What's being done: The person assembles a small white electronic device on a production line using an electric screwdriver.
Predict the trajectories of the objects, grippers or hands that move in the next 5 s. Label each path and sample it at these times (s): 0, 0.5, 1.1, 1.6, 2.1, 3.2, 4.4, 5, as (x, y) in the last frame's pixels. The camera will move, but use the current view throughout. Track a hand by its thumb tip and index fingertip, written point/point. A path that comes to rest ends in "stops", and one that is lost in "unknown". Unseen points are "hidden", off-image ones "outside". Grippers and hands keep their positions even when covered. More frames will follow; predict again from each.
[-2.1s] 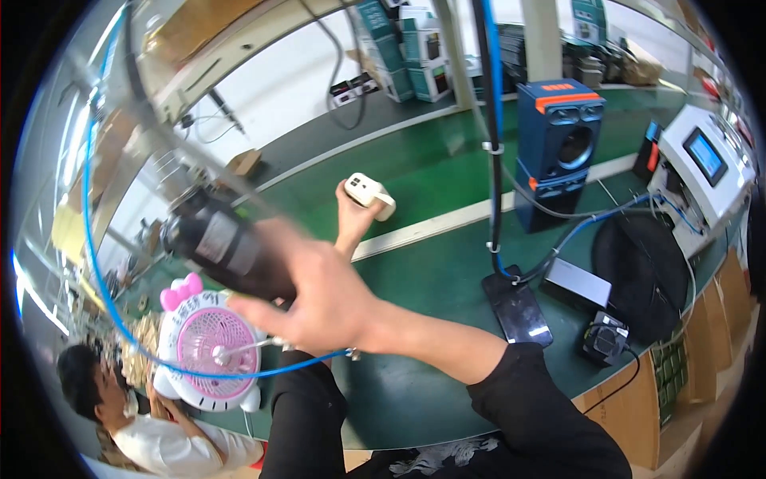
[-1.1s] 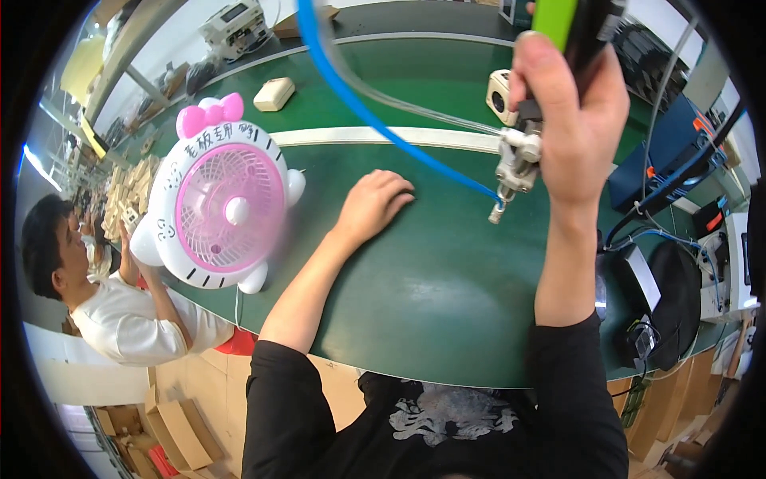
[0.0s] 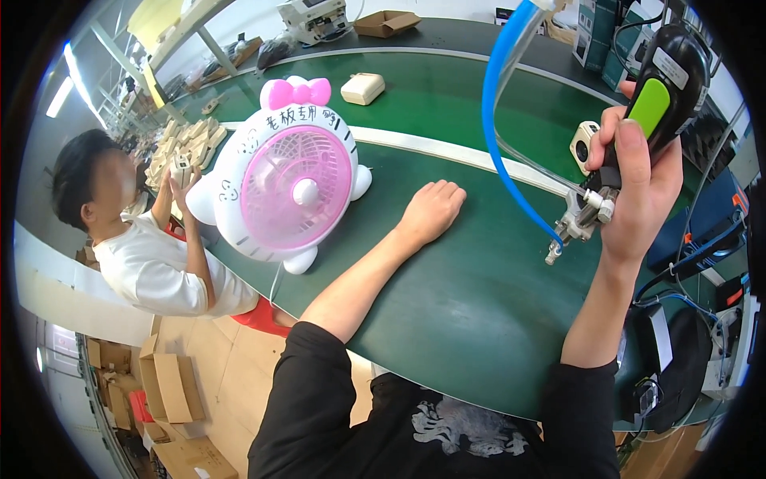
black and green electric screwdriver: (640, 126) (641, 126) (641, 126) (641, 125) (636, 122) (633, 120) (636, 135) (664, 114)
small white speaker with strap: (363, 89) (363, 89) (363, 89) (363, 89) (363, 89) (363, 89) (421, 88) (513, 164)
left hand: (456, 204)/(457, 202) (455, 205)/(459, 201) (455, 204)/(460, 198) (455, 201)/(456, 196) (458, 204)/(471, 190) (464, 170)/(459, 148) (435, 92)/(426, 82) (485, 155)/(476, 115)
right hand: (622, 120)/(617, 83) (619, 122)/(615, 85) (622, 121)/(617, 82) (623, 121)/(617, 84) (617, 117)/(612, 80) (612, 120)/(613, 92) (617, 129)/(627, 95) (644, 107)/(641, 108)

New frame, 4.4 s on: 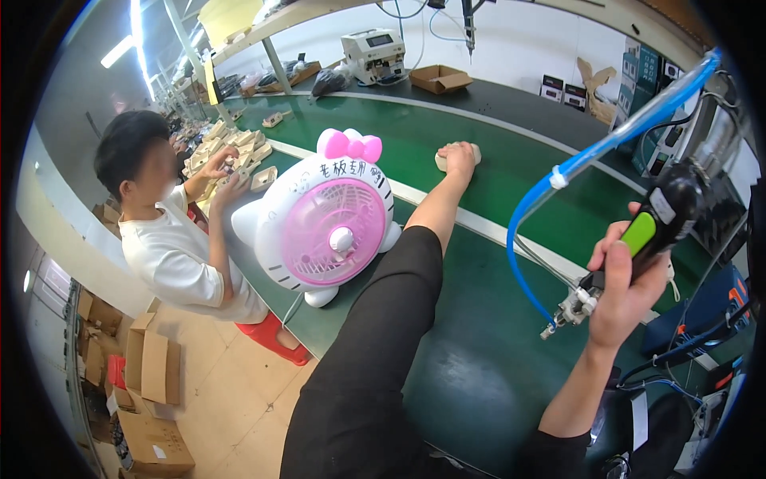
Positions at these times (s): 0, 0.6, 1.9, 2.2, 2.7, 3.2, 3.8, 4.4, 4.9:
black and green electric screwdriver: (637, 242) (666, 224) (638, 271) (640, 264) (629, 248) (608, 245) (580, 262) (598, 247) (626, 254)
small white speaker with strap: (458, 157) (514, 271) (521, 378) (511, 396) (429, 379) (421, 365) (427, 349) (415, 381) (400, 402)
left hand: (470, 157)/(464, 145) (505, 235)/(503, 197) (493, 326)/(491, 321) (495, 365)/(505, 303) (496, 365)/(510, 311) (499, 365)/(509, 318) (497, 369)/(512, 316) (501, 365)/(510, 314) (521, 327)/(522, 315)
right hand: (619, 237)/(637, 203) (648, 219)/(647, 216) (629, 220)/(628, 229) (638, 224)/(630, 226) (697, 193)/(634, 176) (682, 190)/(622, 193) (630, 215)/(588, 220) (618, 207)/(590, 218) (704, 201)/(632, 201)

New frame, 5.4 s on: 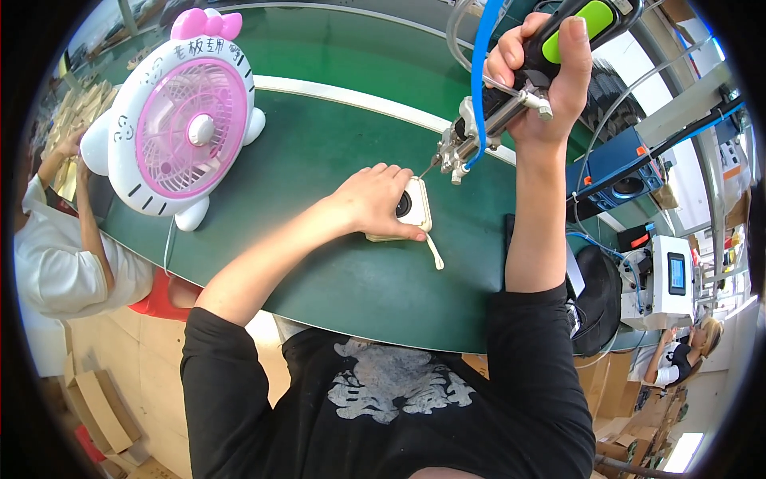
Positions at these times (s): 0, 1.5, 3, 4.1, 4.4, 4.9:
black and green electric screwdriver: (539, 62) (500, 67) (499, 65) (504, 72) (501, 71) (478, 70)
left hand: (419, 241)/(405, 178) (410, 242)/(398, 184) (388, 244)/(392, 176) (386, 243)/(394, 174) (386, 241)/(392, 186) (392, 239)/(395, 180)
right hand: (585, 33)/(523, 29) (581, 88)/(561, 21) outside/(490, 30) outside/(492, 21) outside/(488, 24) (479, 14)/(460, 45)

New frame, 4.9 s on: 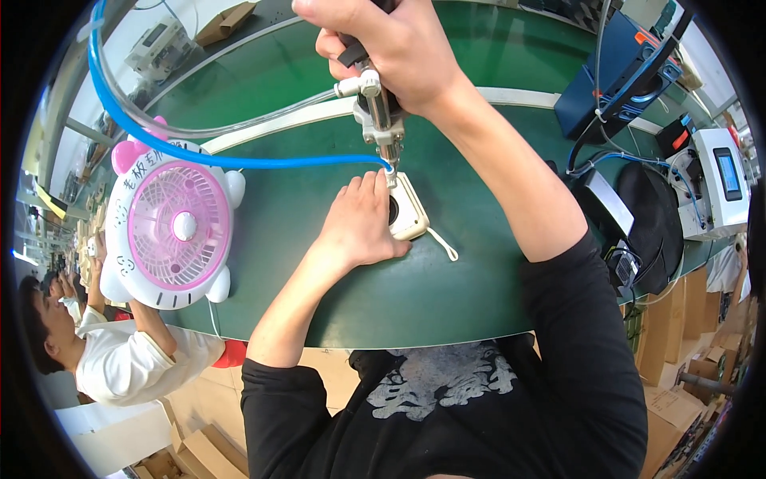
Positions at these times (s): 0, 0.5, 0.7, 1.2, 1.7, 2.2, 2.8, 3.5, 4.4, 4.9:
black and green electric screwdriver: (369, 42) (364, 46) (325, 43) (353, 34) (412, 13) (463, 11) (482, 14) stops
small white speaker with strap: (401, 208) (399, 208) (399, 209) (401, 209) (405, 219) (385, 255) (373, 338) (420, 272) (421, 303) (414, 305)
left hand: (402, 238)/(383, 179) (399, 242)/(378, 178) (399, 245)/(382, 169) (399, 246)/(382, 174) (402, 253)/(397, 182) (403, 275)/(358, 214) (421, 358)/(324, 294) (445, 321)/(346, 253) (443, 353)/(356, 275) (439, 354)/(347, 279)
right hand: outside/(315, 38) (294, 2)/(311, 36) (258, 64)/(274, 55) outside/(277, 8) outside outside (413, 401)/(361, 293) (417, 315)/(414, 240) (424, 328)/(405, 275) (414, 329)/(399, 275)

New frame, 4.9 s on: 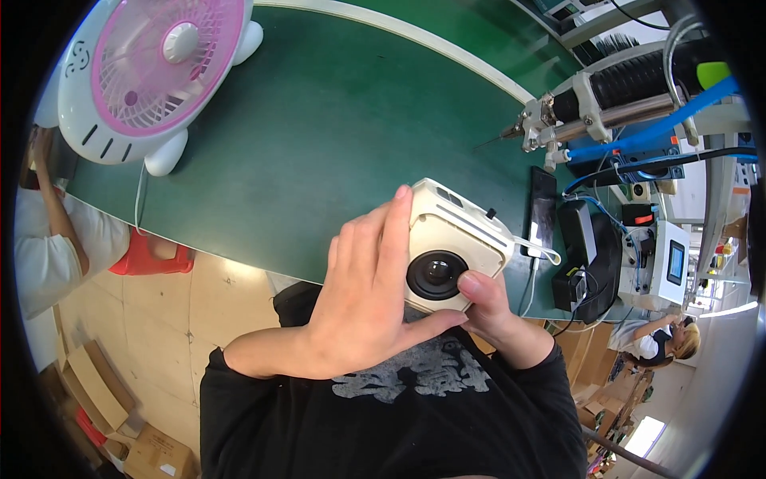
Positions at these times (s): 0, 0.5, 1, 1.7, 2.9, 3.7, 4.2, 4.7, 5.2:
black and green electric screwdriver: (634, 81) (634, 81) (634, 81) (634, 81) (634, 81) (634, 81) (634, 81) (634, 81) (672, 67)
small white speaker with strap: (452, 249) (454, 242) (420, 192) (480, 222) (463, 262) (407, 214) (415, 172) (416, 181) (414, 183)
left hand: (443, 313)/(404, 189) (439, 310)/(401, 188) (365, 238)/(310, 143) (357, 211)/(361, 190) (429, 267)/(432, 192) (416, 192)/(417, 178) (405, 209)/(416, 125) (400, 210)/(427, 138) (398, 217)/(423, 137)
right hand: (461, 275)/(423, 212) (452, 277)/(427, 214) (432, 205)/(416, 165) (500, 240)/(467, 186) (480, 291)/(434, 223) (431, 227)/(418, 204) (427, 167)/(400, 181) (600, 157)/(594, 128) unknown

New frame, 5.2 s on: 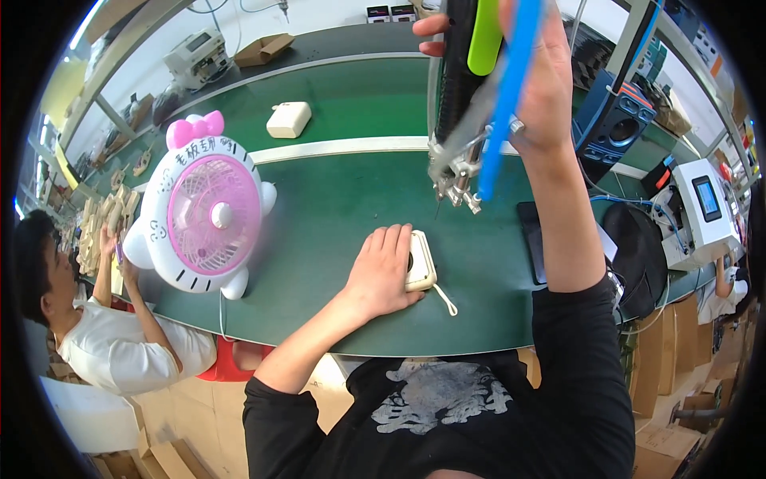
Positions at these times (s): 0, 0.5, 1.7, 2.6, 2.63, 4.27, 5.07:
black and green electric screwdriver: (469, 72) (452, 70) (484, 74) (433, 104) (431, 104) (459, 97) (474, 99)
small white speaker with strap: (414, 262) (412, 260) (402, 262) (412, 261) (412, 261) (398, 293) (385, 318)
left hand: (415, 292)/(407, 226) (417, 289)/(404, 224) (405, 254)/(385, 213) (414, 290)/(404, 224) (414, 290)/(405, 224) (409, 306)/(385, 261) (375, 319)/(349, 297)
right hand: (575, 37)/outside (502, 27)/outside (449, 13)/(459, 39) (388, 10)/(395, 60) (383, 18)/(392, 64) (442, 4)/(429, 33) (444, 18)/(447, 53)

